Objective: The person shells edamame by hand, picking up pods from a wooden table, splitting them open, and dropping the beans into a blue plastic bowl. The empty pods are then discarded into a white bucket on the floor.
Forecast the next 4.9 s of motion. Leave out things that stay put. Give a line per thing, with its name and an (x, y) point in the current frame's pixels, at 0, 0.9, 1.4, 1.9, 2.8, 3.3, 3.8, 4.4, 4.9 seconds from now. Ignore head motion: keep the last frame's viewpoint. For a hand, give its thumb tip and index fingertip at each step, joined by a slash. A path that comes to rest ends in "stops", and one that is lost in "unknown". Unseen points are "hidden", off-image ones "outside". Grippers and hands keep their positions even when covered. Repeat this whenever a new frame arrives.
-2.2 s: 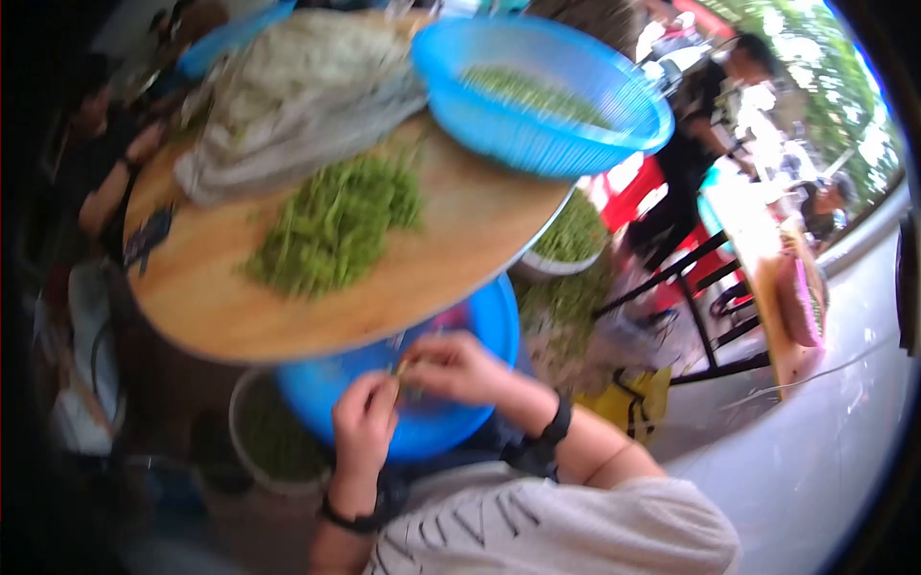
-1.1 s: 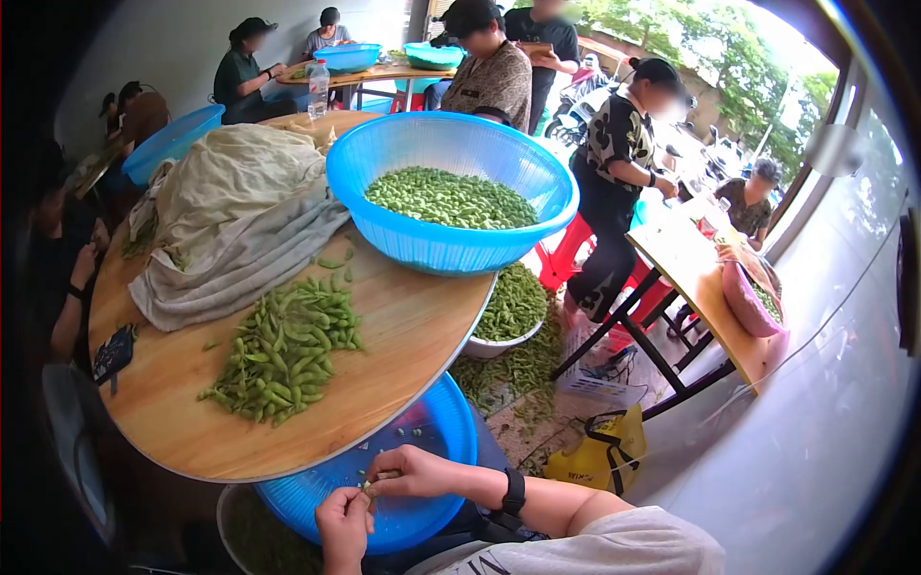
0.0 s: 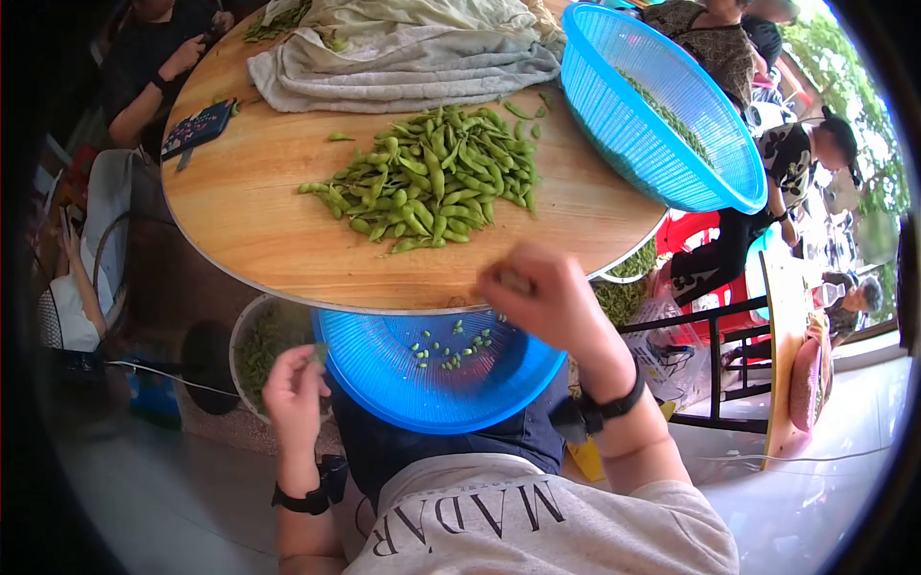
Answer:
green edamame pod: hidden (422, 357) (467, 361) (461, 366) (454, 386) (446, 372) (437, 365) (428, 372) hidden
left hand: (313, 363)/(312, 348) (413, 370)/(414, 349) (462, 377)/(460, 367) (461, 372)/(457, 368) (447, 381)/(452, 398) (445, 374)/(449, 386) (431, 370)/(435, 375) (419, 380)/(424, 382) (278, 362)/(262, 334)
right hand: (486, 295)/(492, 282) (452, 358)/(439, 343) (487, 345)/(472, 375) (470, 354)/(472, 371) (460, 401)/(458, 376) (453, 385)/(448, 366) (448, 368)/(441, 352) (440, 368)/(432, 354) (408, 218)/(426, 210)

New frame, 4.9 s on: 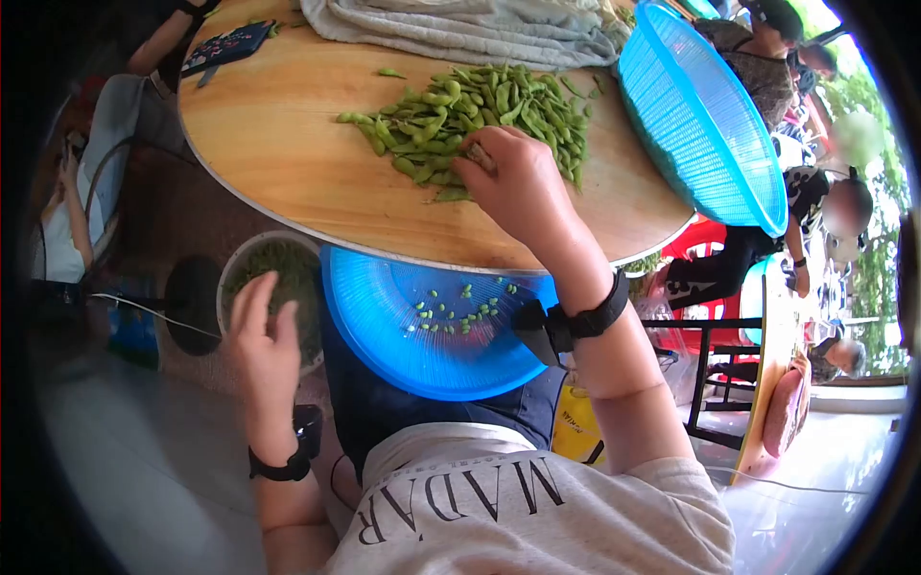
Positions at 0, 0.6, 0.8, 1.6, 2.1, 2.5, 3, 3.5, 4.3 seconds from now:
green edamame pod: hidden (494, 326) (506, 337) (492, 339) (481, 339) (475, 338) (412, 317) (298, 302) hidden
left hand: (285, 305)/(271, 271) (488, 347)/(489, 326) (494, 354)/(498, 341) (487, 342)/(492, 350) (475, 340)/(477, 347) (467, 347)/(470, 347) (403, 320)/(408, 314) (294, 316)/(289, 293) (500, 324)/(502, 314)
right hand: (466, 166)/(485, 161) (530, 299)/(501, 339) (535, 320)/(506, 354) (504, 337)/(504, 354) (502, 340)/(506, 321) (501, 323)/(496, 304) (512, 315)/(511, 302) (466, 168)/(482, 158) (548, 285)/(522, 303)

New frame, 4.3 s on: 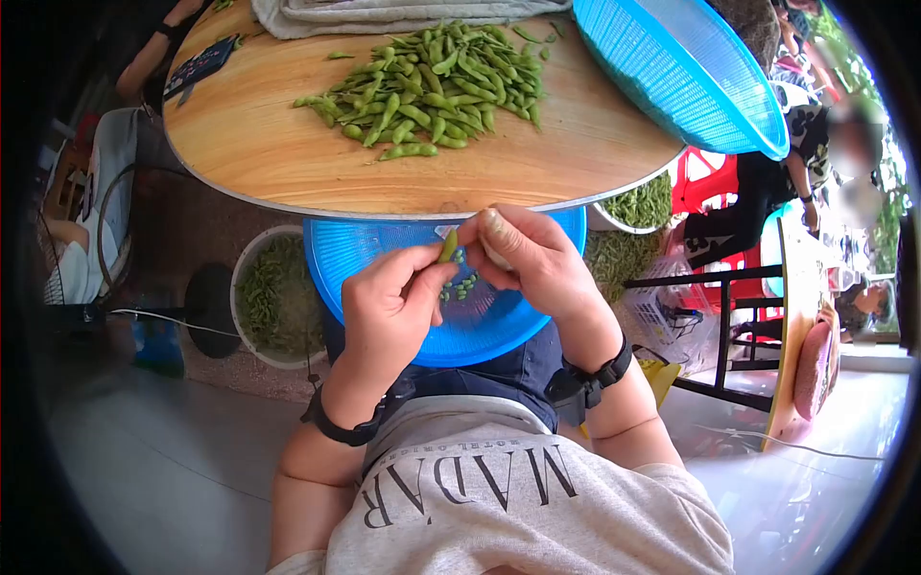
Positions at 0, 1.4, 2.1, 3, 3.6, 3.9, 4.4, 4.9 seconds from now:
green edamame pod: (449, 246) (463, 275) (446, 284) (428, 279) (404, 266) hidden hidden hidden
green edamame pod: (452, 142) (452, 142) (452, 142) (452, 142) (452, 142) (437, 170) (414, 219) (448, 261)
left hand: (448, 267)/(448, 256) (460, 293)/(457, 286) (442, 285)/(448, 295) (429, 288)/(429, 284) (411, 283)/(396, 259) (260, 296)/(248, 277) (400, 243)/(393, 202) (450, 280)/(453, 252)
right hand: (484, 216)/(466, 241) (471, 264)/(470, 287) (455, 285)/(456, 268) (455, 270)/(450, 267) (452, 285)/(443, 272) (453, 152)/(451, 138) (438, 201)/(432, 201) (476, 239)/(455, 276)

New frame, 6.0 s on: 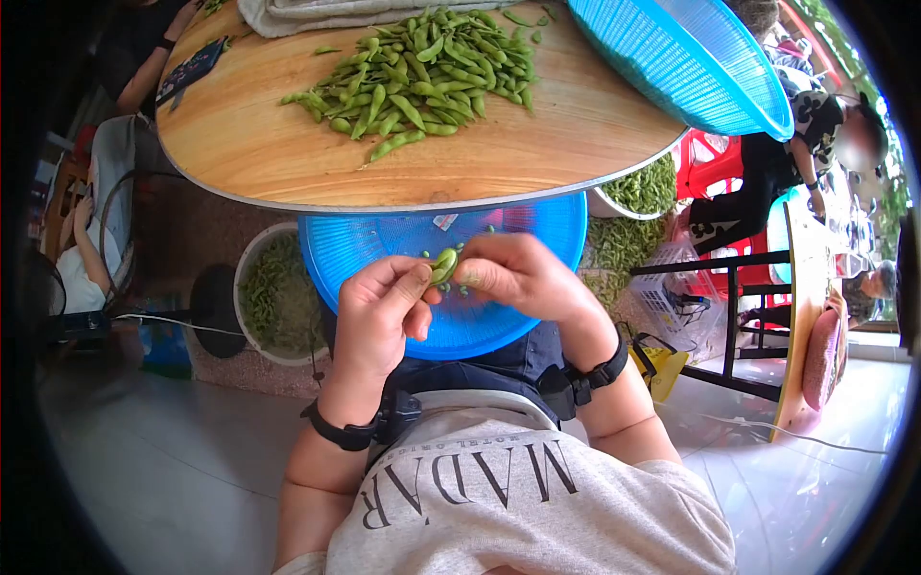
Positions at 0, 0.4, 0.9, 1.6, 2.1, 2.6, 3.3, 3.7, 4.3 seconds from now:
green edamame pod: (443, 266) (432, 296) hidden hidden hidden hidden hidden hidden hidden
green edamame pod: hidden hidden hidden (385, 226) (441, 265) (445, 265) (446, 281) (430, 283) hidden
left hand: (421, 267)/(434, 270) (426, 283)/(436, 292) (260, 291)/(247, 265) (395, 249)/(402, 230) (439, 286)/(435, 263) (440, 276)/(439, 268) (434, 277)/(440, 292) (409, 277)/(412, 278) (272, 245)/(268, 228)
right hand: (458, 265)/(465, 269) (445, 296)/(444, 273) (433, 154)/(446, 141) (453, 220)/(444, 241) (455, 248)/(446, 287) (452, 261)/(459, 281) (449, 302)/(450, 274) (453, 285)/(445, 262) (456, 137)/(453, 122)

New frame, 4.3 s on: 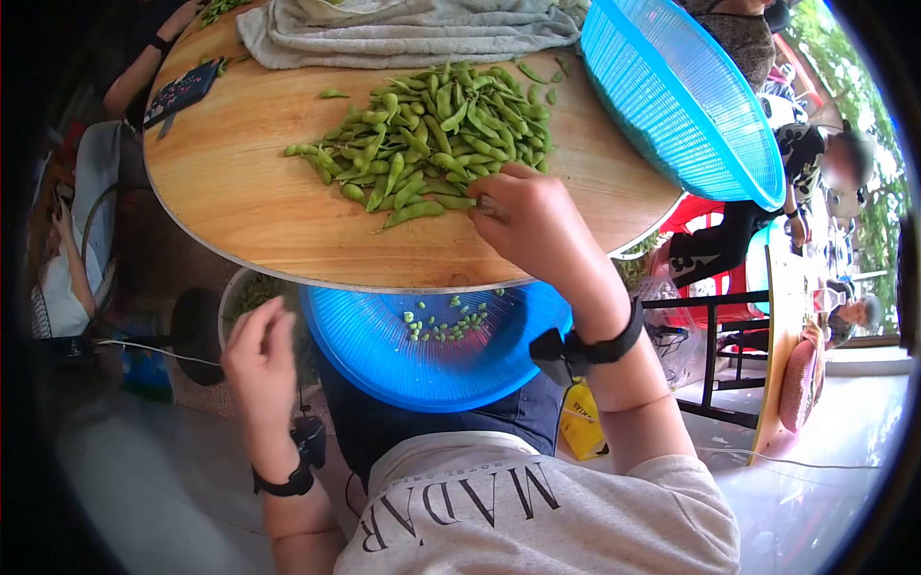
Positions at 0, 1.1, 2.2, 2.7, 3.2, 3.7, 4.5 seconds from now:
green edamame pod: (456, 201) (476, 318) (460, 347) (456, 365) (445, 358) hidden hidden
green edamame pod: (414, 211) (414, 211) (414, 211) (414, 211) (414, 211) (401, 227) (474, 355)
left hand: (283, 317)/(277, 298) (479, 339)/(476, 312) (447, 341)/(461, 354) (449, 364)/(456, 377) (428, 360)/(436, 360) (291, 325)/(285, 291) (468, 374)/(458, 361)
right hand: (480, 222)/(477, 203) (509, 297)/(478, 336) (475, 356)/(477, 370) (463, 389)/(462, 360) (470, 363)/(461, 343) (427, 244)/(448, 235) (507, 333)/(479, 363)

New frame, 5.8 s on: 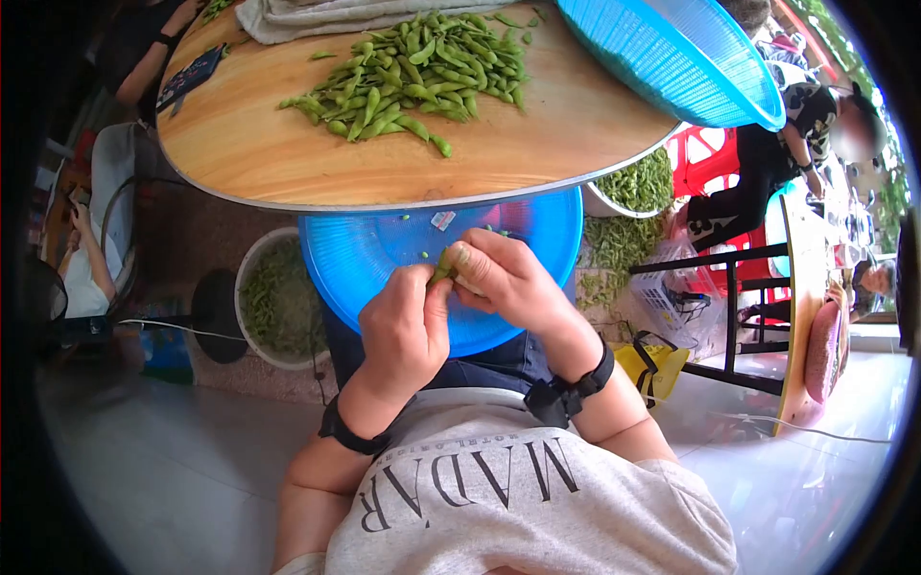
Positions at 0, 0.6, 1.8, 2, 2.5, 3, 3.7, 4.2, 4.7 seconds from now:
green edamame pod: (443, 267) (441, 263) (437, 276) (439, 285) (434, 267) (426, 269) (265, 271) hidden hidden
green edamame pod: (440, 145) (440, 145) (440, 145) (440, 145) (440, 145) (440, 145) (436, 146) (440, 288) (452, 286)
left hand: (442, 281)/(434, 274) (440, 275)/(432, 278) (432, 278)/(448, 277) (425, 286)/(440, 285) (416, 268)/(405, 253) (418, 265)/(416, 256) (263, 279)/(259, 265) (437, 294)/(433, 274) (452, 297)/(442, 288)
right hand: (456, 250)/(461, 280) (451, 247)/(454, 277) (448, 272)/(441, 255) (456, 278)/(443, 268) (460, 260)/(461, 246) (434, 280)/(434, 269) (450, 149)/(456, 141) (448, 269)/(455, 280) (461, 272)/(462, 295)

